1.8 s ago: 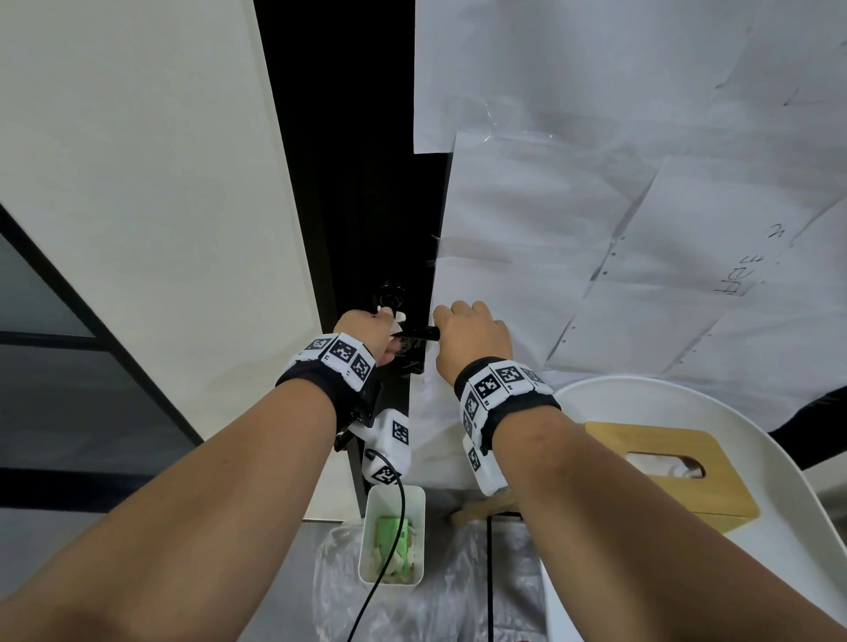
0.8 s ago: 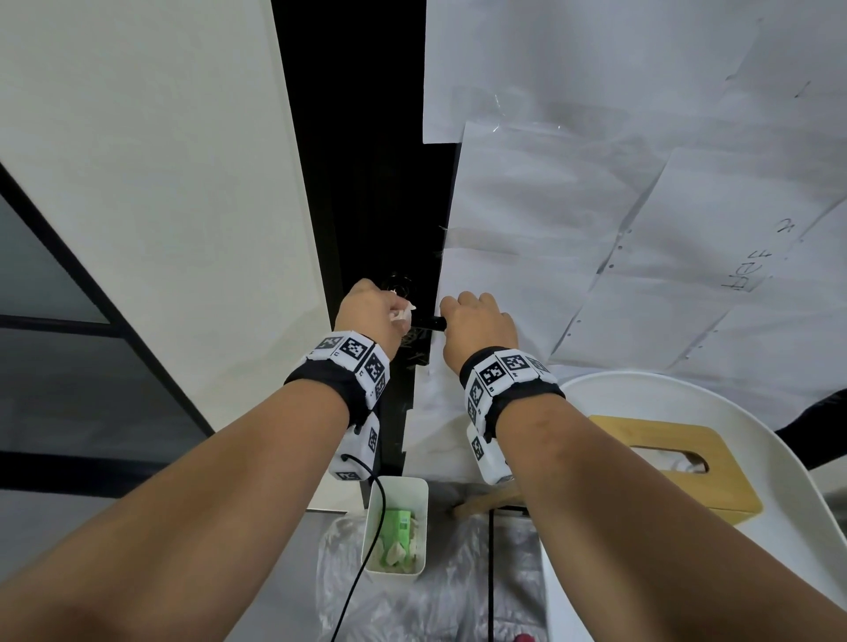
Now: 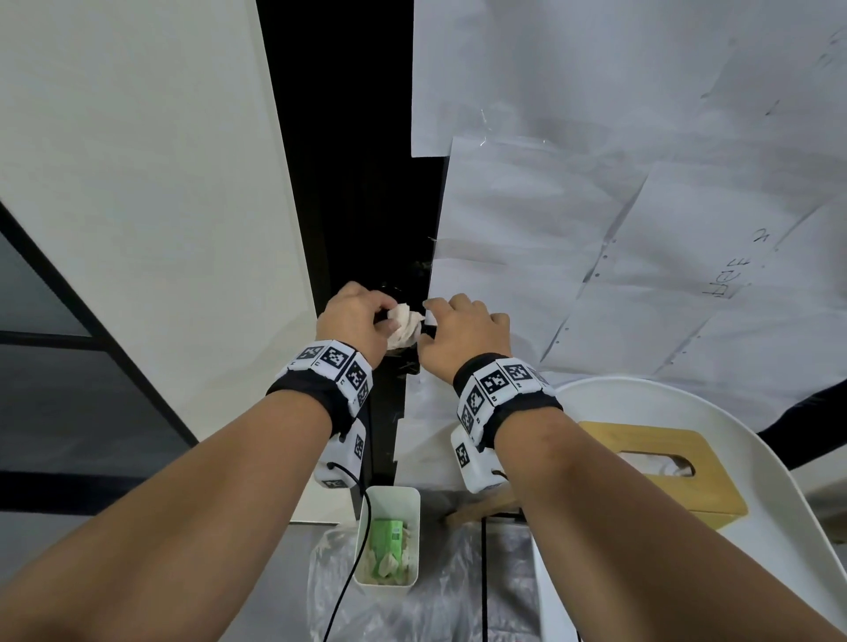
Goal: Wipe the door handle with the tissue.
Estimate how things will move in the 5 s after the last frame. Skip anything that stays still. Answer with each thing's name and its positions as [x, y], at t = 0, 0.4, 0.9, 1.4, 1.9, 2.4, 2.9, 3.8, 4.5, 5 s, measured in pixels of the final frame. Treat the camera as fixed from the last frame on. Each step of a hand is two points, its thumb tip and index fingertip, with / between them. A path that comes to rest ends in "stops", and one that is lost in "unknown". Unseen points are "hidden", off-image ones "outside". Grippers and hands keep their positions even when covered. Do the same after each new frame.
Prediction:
crumpled white tissue: [404, 326] [393, 330] [422, 322] [401, 305] [389, 302] [412, 318] [435, 328] [475, 344] [442, 315] [401, 324]
right hand: [425, 333]/[428, 301] [403, 329]/[408, 316] [434, 337]/[434, 326] [414, 312]/[408, 304] [401, 302]/[386, 300] [428, 333]/[422, 326] [409, 336]/[404, 326] [475, 340]/[475, 362] [456, 332]/[442, 328] [415, 339]/[410, 328]

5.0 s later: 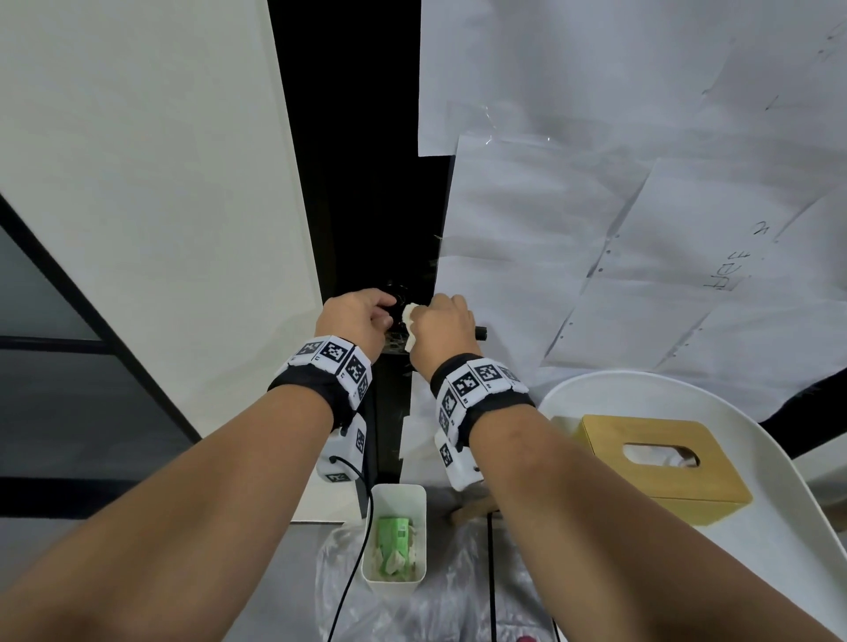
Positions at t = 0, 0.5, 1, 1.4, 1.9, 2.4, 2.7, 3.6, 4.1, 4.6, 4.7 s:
crumpled white tissue: [409, 322] [421, 321] [404, 315] [394, 300] [391, 308] [390, 315] [379, 303] [409, 320] [402, 319] [425, 325] [420, 326]
left hand: [385, 313]/[393, 298] [431, 323]/[425, 307] [400, 309]/[401, 308] [384, 300]/[386, 292] [397, 306]/[392, 319] [385, 310]/[396, 328] [362, 294]/[362, 308] [394, 314]/[396, 308] [377, 316]/[393, 306] [392, 313]/[391, 304] [392, 312]/[390, 305]
right hand: [423, 336]/[417, 325] [452, 324]/[449, 317] [455, 325]/[449, 318] [456, 328]/[449, 320] [456, 328]/[447, 321] [455, 324]/[447, 321] [456, 325]/[444, 322] [455, 324]/[446, 321] [396, 327]/[403, 306] [440, 320]/[435, 320] [428, 321]/[427, 322]

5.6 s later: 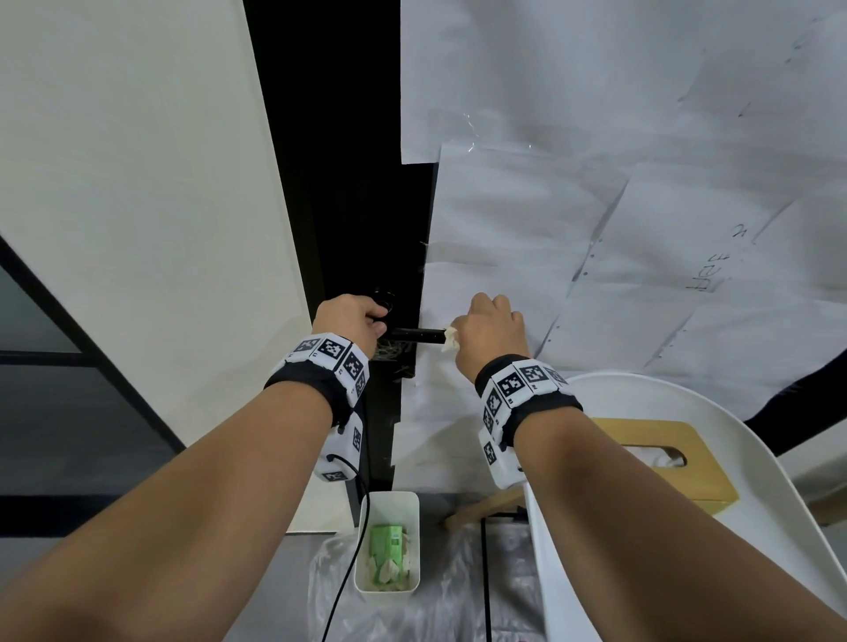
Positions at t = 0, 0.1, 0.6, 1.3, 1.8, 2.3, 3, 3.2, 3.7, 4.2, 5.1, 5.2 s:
crumpled white tissue: [451, 339] [440, 335] [403, 325] [397, 324] [405, 325] [462, 336] [422, 348] [435, 321] [407, 326] [411, 333] [415, 329] [429, 332]
left hand: [379, 321]/[384, 311] [381, 321]/[384, 311] [382, 320]/[381, 308] [381, 322]/[382, 311] [381, 324]/[384, 310] [381, 323]/[384, 310] [381, 323]/[383, 309] [379, 323]/[381, 309] [379, 324]/[382, 311] [394, 317]/[404, 300] [411, 358]/[411, 348] [423, 354]/[421, 349]
right hand: [472, 341]/[459, 341] [449, 336]/[450, 339] [425, 343]/[416, 337] [414, 339]/[409, 338] [420, 344]/[413, 339] [474, 343]/[469, 336] [432, 345]/[436, 367] [444, 327]/[436, 334] [425, 351]/[416, 337] [440, 333]/[433, 318] [463, 343]/[456, 332] [466, 342]/[460, 331]

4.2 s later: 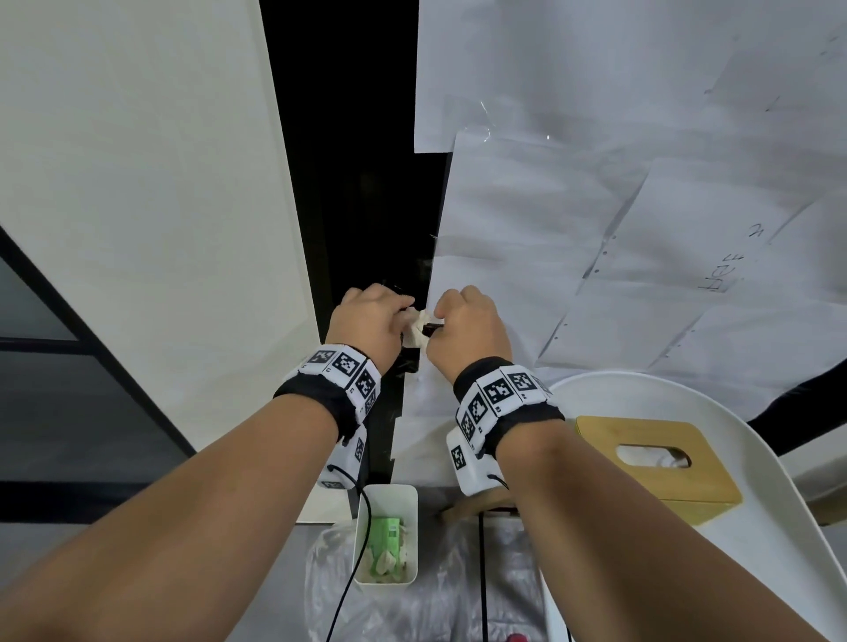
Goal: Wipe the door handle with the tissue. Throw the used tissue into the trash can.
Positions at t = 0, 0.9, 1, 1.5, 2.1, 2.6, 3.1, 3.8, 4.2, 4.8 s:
crumpled white tissue: [418, 328] [422, 324] [436, 327] [412, 330] [396, 320] [395, 316] [398, 320] [420, 323] [419, 329] [400, 421]
left hand: [401, 311]/[411, 294] [417, 353]/[417, 343] [429, 350]/[427, 345] [402, 334]/[408, 319] [377, 322]/[391, 310] [383, 310]/[386, 307] [382, 325]/[395, 315] [405, 324]/[411, 312] [406, 327]/[409, 323] [385, 415]/[393, 409]
right hand: [448, 329]/[441, 313] [471, 339]/[463, 328] [473, 338]/[467, 327] [469, 337]/[466, 334] [475, 340]/[467, 341] [478, 342]/[467, 340] [478, 344]/[468, 340] [434, 327]/[436, 324] [442, 329]/[439, 331] [416, 423]/[418, 416]

